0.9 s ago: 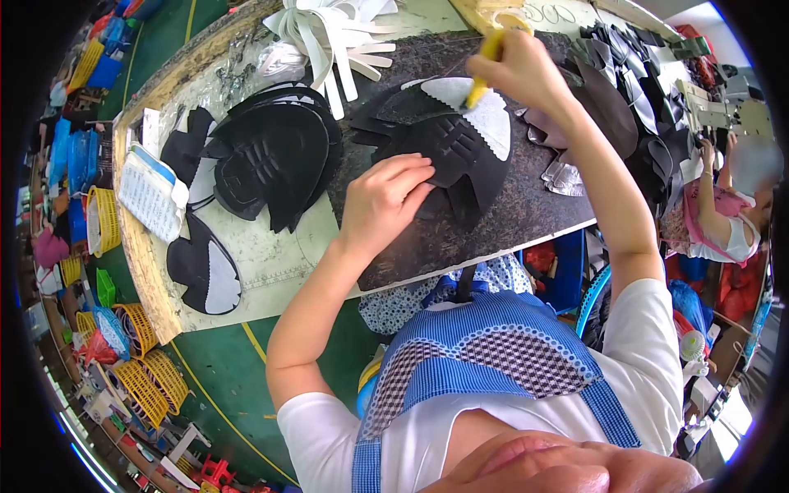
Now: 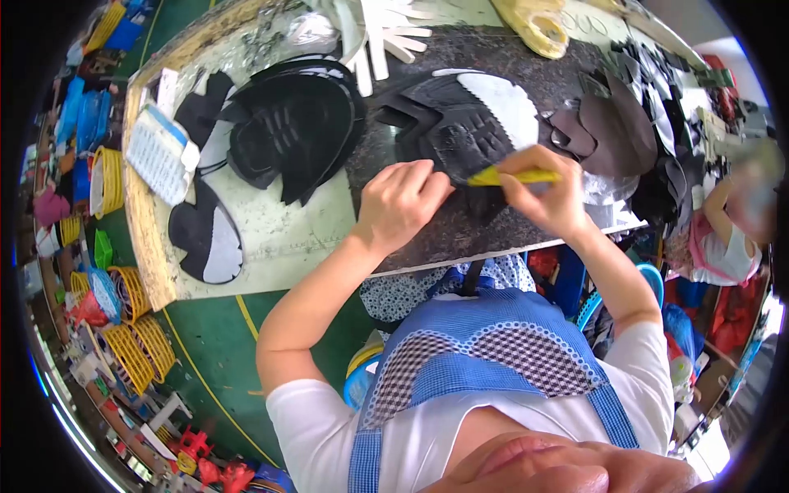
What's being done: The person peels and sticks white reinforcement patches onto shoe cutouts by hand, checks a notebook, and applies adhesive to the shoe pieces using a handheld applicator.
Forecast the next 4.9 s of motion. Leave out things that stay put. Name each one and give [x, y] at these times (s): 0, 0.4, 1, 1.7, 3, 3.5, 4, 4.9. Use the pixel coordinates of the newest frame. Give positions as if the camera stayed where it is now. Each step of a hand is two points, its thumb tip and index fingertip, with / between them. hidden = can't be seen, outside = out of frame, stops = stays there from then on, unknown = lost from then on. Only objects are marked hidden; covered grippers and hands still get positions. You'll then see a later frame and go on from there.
yellow glue brush: [508, 176] [619, 57] [491, 77] [528, 169] [559, 23] [499, 68] [516, 138] [548, 138]
black shoe cutout with white patch: [471, 133] [330, 100] [315, 98] stops
black shoe cutout with white patch: hidden [471, 129] [471, 129] [471, 129] [276, 104] [263, 125] stops
left hand: [443, 187]/[436, 183] [272, 143]/[276, 124] [466, 182]/[481, 142] [436, 185]/[444, 170] [208, 102]/[201, 96] [462, 181]/[472, 136] [442, 183]/[444, 169] [435, 175]/[442, 167]
right hand: [512, 165]/[516, 157] [630, 47]/[616, 43] [516, 53]/[501, 56] [538, 172]/[532, 172] [566, 10]/[567, 11] [502, 54]/[491, 56] [516, 128]/[522, 130] [563, 130]/[554, 124]

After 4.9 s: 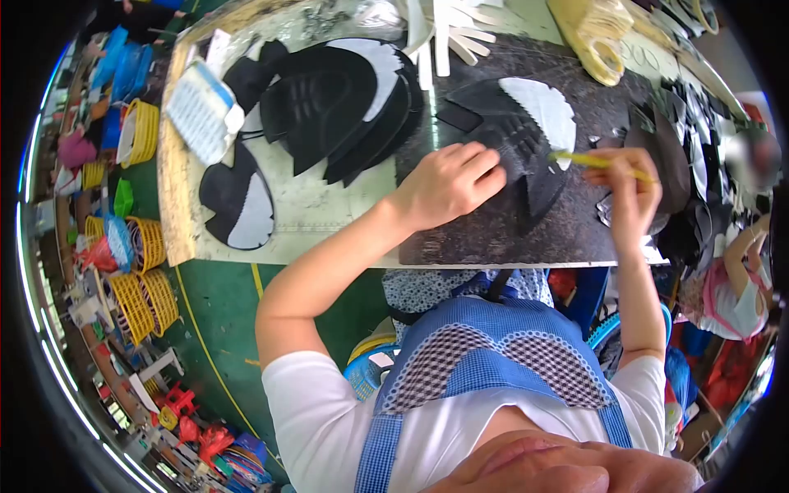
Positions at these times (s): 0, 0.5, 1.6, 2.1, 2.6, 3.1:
yellow glue brush: [597, 163] [616, 50] [563, 195] [502, 173] [647, 62] [627, 60]
black shoe cutout with white patch: hidden [508, 152] [508, 152] [508, 152] [508, 152] [486, 186]
left hand: [484, 179]/[493, 172] [267, 140]/[271, 107] [475, 217]/[480, 193] [460, 206]/[453, 204] [479, 208]/[480, 222] [465, 155]/[455, 156]
right hand: [612, 158]/[603, 151] [627, 41]/[623, 40] [571, 204]/[569, 200] [506, 183]/[511, 170] [658, 54]/[648, 61] [714, 186]/[713, 175]

